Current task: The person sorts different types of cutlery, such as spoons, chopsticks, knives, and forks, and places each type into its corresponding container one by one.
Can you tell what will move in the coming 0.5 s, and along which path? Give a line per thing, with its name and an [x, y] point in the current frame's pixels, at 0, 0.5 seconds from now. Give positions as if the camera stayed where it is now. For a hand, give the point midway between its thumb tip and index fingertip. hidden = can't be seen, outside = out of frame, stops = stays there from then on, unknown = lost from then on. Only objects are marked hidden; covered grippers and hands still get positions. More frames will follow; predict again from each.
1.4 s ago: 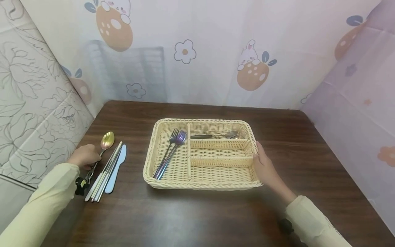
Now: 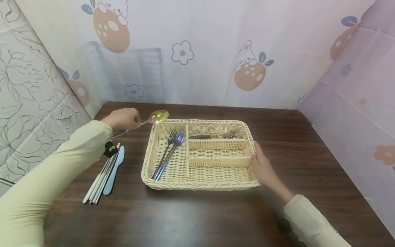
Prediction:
gold spoon with ornate handle: [139, 124] [180, 125]
left hand: [141, 126] [177, 124]

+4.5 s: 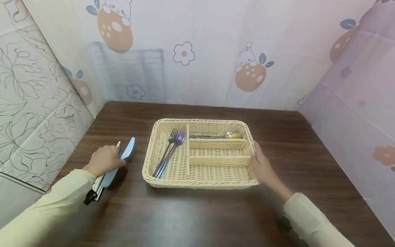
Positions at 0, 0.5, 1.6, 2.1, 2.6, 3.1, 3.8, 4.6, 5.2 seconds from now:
light blue knife: [119, 163] [136, 145] [220, 170] [219, 175] [215, 174] stops
white-handled metal chopstick: hidden hidden hidden hidden hidden [97, 179] [100, 173] [111, 158] [141, 129]
left hand: [123, 163] [140, 148] [223, 169] [225, 172] [215, 168] [131, 148] [110, 163] [121, 157] [151, 128]

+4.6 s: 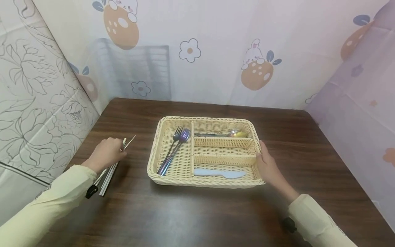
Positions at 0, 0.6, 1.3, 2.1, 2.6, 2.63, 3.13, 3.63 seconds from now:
white-handled metal chopstick: [117, 155] [147, 127] [212, 138] hidden hidden hidden [222, 150] [223, 153]
left hand: [126, 154] [156, 126] [220, 137] [226, 147] [231, 147] [231, 147] [236, 151] [235, 152]

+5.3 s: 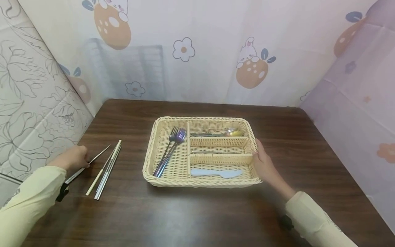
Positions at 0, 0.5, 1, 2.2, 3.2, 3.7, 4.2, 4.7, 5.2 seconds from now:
white-handled metal chopstick: hidden [86, 159] [124, 139] [203, 137] [213, 145] [217, 148] stops
cream-handled metal chopstick: [101, 171] [101, 171] [101, 171] [101, 171] [101, 171] [101, 171] [101, 171] [101, 171] [92, 174]

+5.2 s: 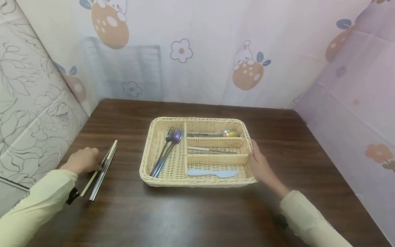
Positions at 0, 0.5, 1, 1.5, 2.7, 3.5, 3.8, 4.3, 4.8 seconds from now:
cream-handled metal chopstick: [96, 172] [99, 169] [98, 161] [137, 139] [216, 141] hidden hidden hidden hidden
left hand: [102, 168] [98, 166] [96, 157] [129, 141] [225, 144] [226, 151] [222, 148] [151, 137] [107, 160]

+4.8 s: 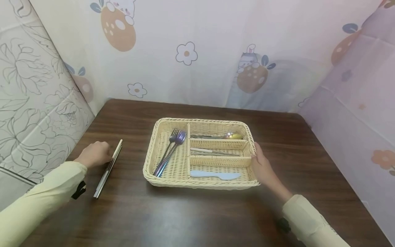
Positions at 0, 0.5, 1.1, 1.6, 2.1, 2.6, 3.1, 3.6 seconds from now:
cream-handled metal chopstick: [110, 165] [106, 163] [113, 151] [155, 125] [205, 138] [219, 141] [223, 147] hidden
left hand: [113, 159] [111, 159] [117, 150] [153, 131] [202, 138] [224, 145] [229, 148] [231, 152]

